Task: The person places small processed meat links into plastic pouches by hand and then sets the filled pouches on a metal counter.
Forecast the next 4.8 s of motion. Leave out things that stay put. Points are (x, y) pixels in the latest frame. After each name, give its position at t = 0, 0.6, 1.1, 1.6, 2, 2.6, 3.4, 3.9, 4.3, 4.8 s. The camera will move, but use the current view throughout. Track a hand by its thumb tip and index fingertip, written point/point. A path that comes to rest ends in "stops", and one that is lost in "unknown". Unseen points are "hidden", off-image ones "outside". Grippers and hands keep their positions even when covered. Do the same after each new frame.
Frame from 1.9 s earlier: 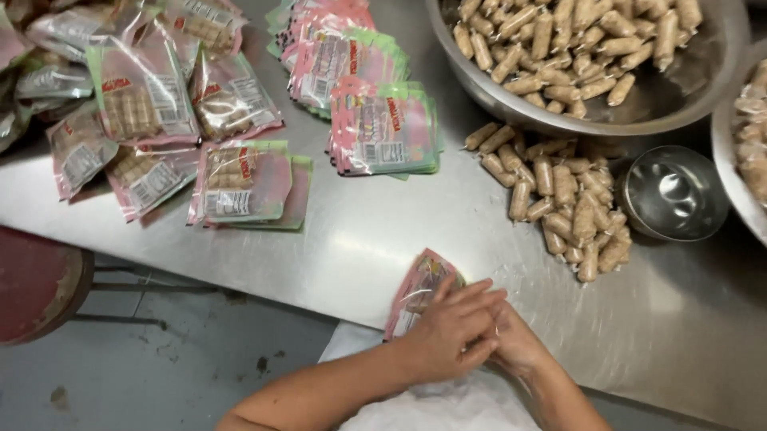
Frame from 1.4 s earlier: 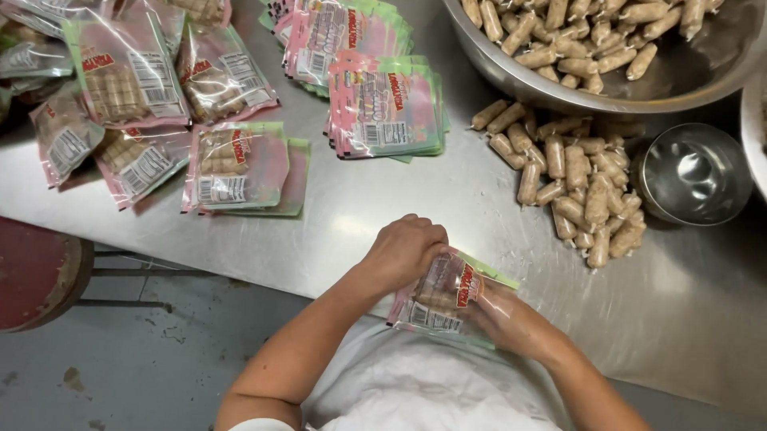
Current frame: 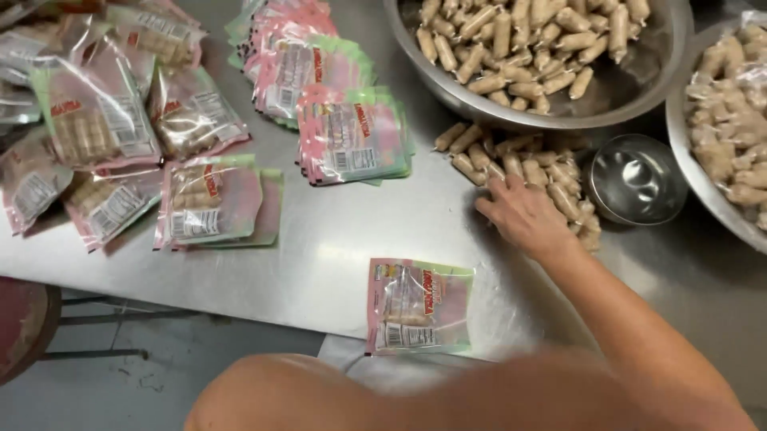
pink and green plastic pouch: (419, 306) (418, 301) (418, 300) (423, 295) (417, 293) (412, 297) (420, 286) (404, 288) (171, 142) (190, 174)
second pair of meat links: hidden (447, 285) (408, 283) (406, 282) (397, 283) (394, 286) hidden hidden hidden hidden
single meat link: hidden (526, 218) (526, 218) (526, 218) (496, 267) (396, 270) hidden hidden hidden hidden
left hand: (547, 426)/(628, 344) (414, 256)/(412, 254) (416, 255)/(413, 259) (410, 254)/(409, 257) (399, 253)/(399, 255) (403, 247)/(402, 250) (421, 280)/(413, 273) (394, 327)/(398, 314) (141, 206)/(149, 159) (336, 165)/(342, 146)
right hand: (495, 210)/(489, 201) (450, 297)/(447, 280) (473, 273)/(459, 255) (519, 236)/(532, 222) (505, 286)/(509, 267) (460, 247)/(444, 244) (455, 328)/(459, 263) (462, 303)/(462, 289) (501, 280)/(505, 275) (486, 280)/(484, 276)

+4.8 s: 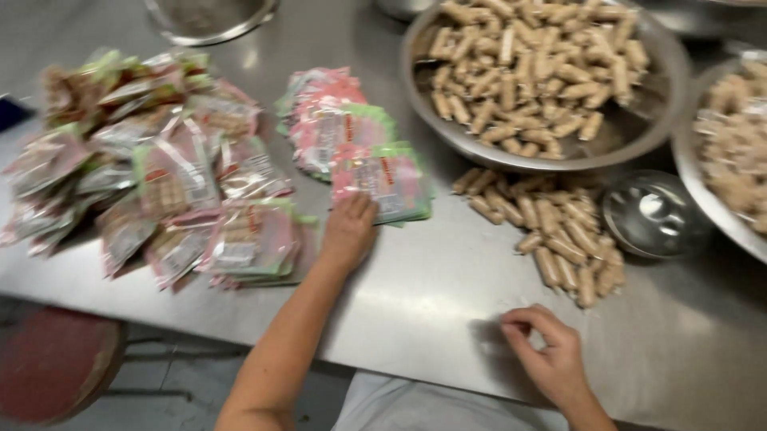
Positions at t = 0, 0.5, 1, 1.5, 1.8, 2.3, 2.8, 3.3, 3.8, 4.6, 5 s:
pink and green plastic pouch: (381, 184) (377, 175) (426, 303) (431, 301) (449, 305) (448, 301) (462, 342) (461, 362) (461, 353) (464, 348) (462, 346)
third pair of meat links: hidden hidden hidden (528, 321) (516, 353) (516, 349) (456, 343) (452, 363) (448, 363) (450, 354) (449, 356)
fourth pair of meat links: hidden hidden hidden hidden hidden hidden hidden hidden hidden (552, 303) (548, 337)
left hand: (368, 224)/(373, 208) (373, 212)/(374, 206) (461, 347)/(446, 338) (469, 328)/(466, 331) (475, 344)/(471, 346) (479, 346)/(479, 345) (514, 389)/(526, 393) (459, 311)/(460, 314) (442, 305)/(439, 312) (438, 304)/(445, 295) (430, 302)/(441, 298)
right hand: (509, 326)/(506, 322) (540, 232)/(556, 217) (509, 220)/(527, 200) (542, 328)/(538, 306) (532, 366)/(539, 345) (524, 363)/(532, 340) (495, 365)/(491, 339) (468, 383)/(451, 365) (478, 374)/(471, 357) (558, 325)/(558, 301) (541, 345)/(538, 320)

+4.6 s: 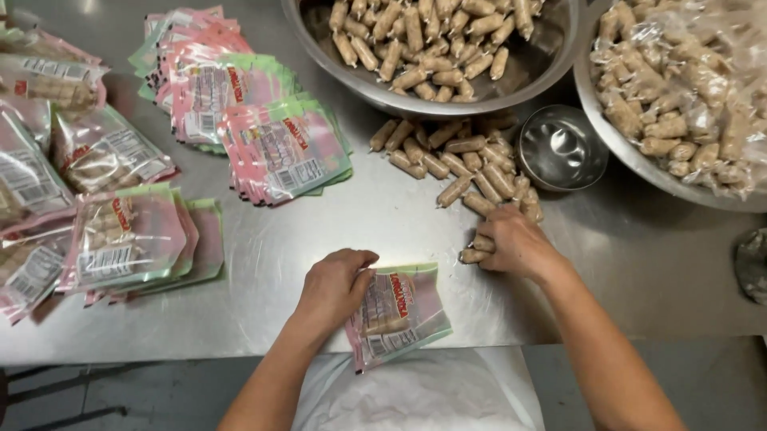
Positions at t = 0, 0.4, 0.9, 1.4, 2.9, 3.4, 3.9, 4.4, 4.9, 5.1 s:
pink and green plastic pouch: (398, 314) (397, 312) (397, 315) (395, 317) (387, 316) (385, 290) (221, 257) (94, 223) (94, 231) (94, 231)
pink and green plastic pouch: (291, 150) (291, 150) (291, 150) (291, 150) (291, 150) (291, 150) (291, 150) (291, 150) (288, 142) (277, 141)
fourth pair of meat links: (478, 249) (477, 283) (420, 297) (378, 305) (369, 305) hidden hidden hidden hidden hidden
left hand: (367, 272)/(374, 261) (359, 272)/(371, 265) (371, 281)/(373, 274) (373, 281)/(371, 278) (368, 262)/(369, 266) (407, 352)/(397, 323) (169, 304)/(165, 264) (163, 252)/(125, 220) (293, 198)/(283, 187) (276, 181)/(277, 178)
right hand: (486, 268)/(484, 246) (472, 293)/(467, 268) (439, 294)/(438, 268) (465, 240)/(463, 225) (399, 297)/(392, 249) (429, 342)/(423, 282) (463, 308)/(460, 297) (471, 293)/(467, 291) (503, 265)/(508, 245) (482, 244)/(475, 228)

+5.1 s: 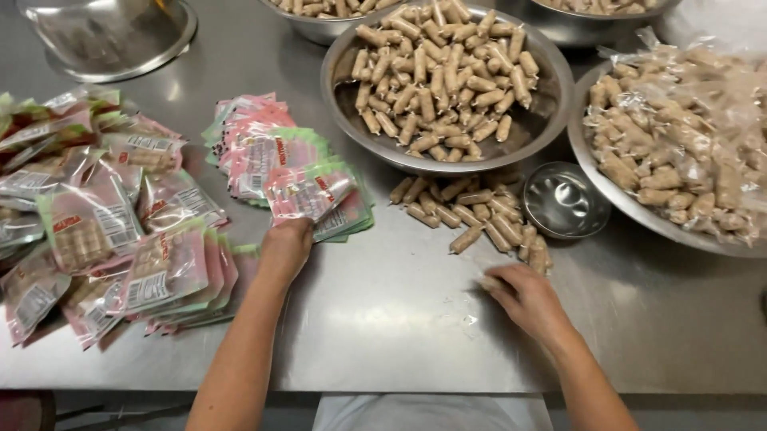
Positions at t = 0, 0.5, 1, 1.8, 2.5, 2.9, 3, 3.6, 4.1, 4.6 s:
pink and green plastic pouch: (312, 195) (377, 328) (373, 324) (401, 321) (409, 356) (408, 362) (409, 357) (416, 355) (406, 363) (406, 360)
fifth pair of meat links: hidden (466, 240) (460, 331) (417, 315) (405, 348) (398, 371) stops
sixth pair of meat links: hidden hidden hidden hidden hidden (538, 258) (537, 262) (535, 300) (434, 342) (395, 347)
left hand: (309, 229)/(310, 226) (382, 378)/(365, 361) (408, 333)/(402, 331) (434, 355)/(443, 353) (385, 308)/(377, 316) (374, 328)/(376, 316) (375, 325)/(381, 311) (383, 326)/(390, 315) (390, 321)/(393, 313) (395, 322)/(395, 325)
right hand: (494, 285)/(486, 270) (470, 254)/(463, 242) (469, 330)/(461, 313) (433, 361)/(426, 335) (421, 383)/(414, 370) (526, 267)/(548, 250) (531, 277)/(544, 256) (549, 314)/(548, 300) (445, 349)/(438, 331) (456, 322)/(440, 304)

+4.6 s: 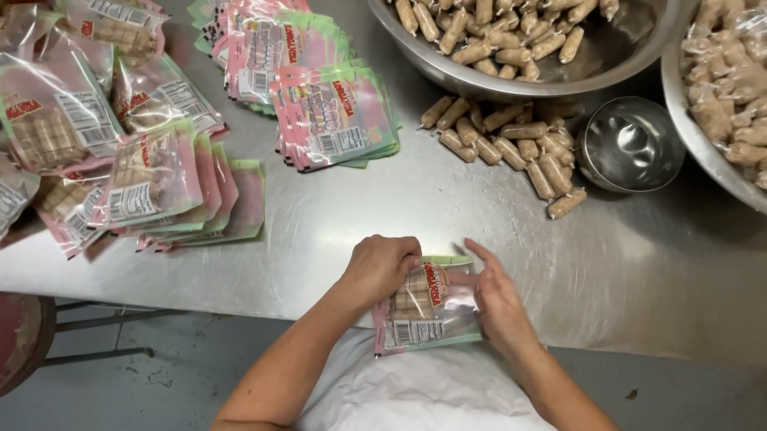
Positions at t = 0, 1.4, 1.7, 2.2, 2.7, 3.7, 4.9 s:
pink and green plastic pouch: (428, 303) (424, 301) (424, 304) (422, 303) (422, 290) hidden (359, 222)
single meat link: (567, 202) (449, 273) (407, 273) hidden hidden hidden hidden
right hand: (488, 268)/(467, 246) (454, 275)/(467, 271) (480, 271)/(468, 248) (440, 291)/(450, 238) (440, 296)/(447, 234) (511, 301)/(505, 296) (464, 237)/(459, 240)

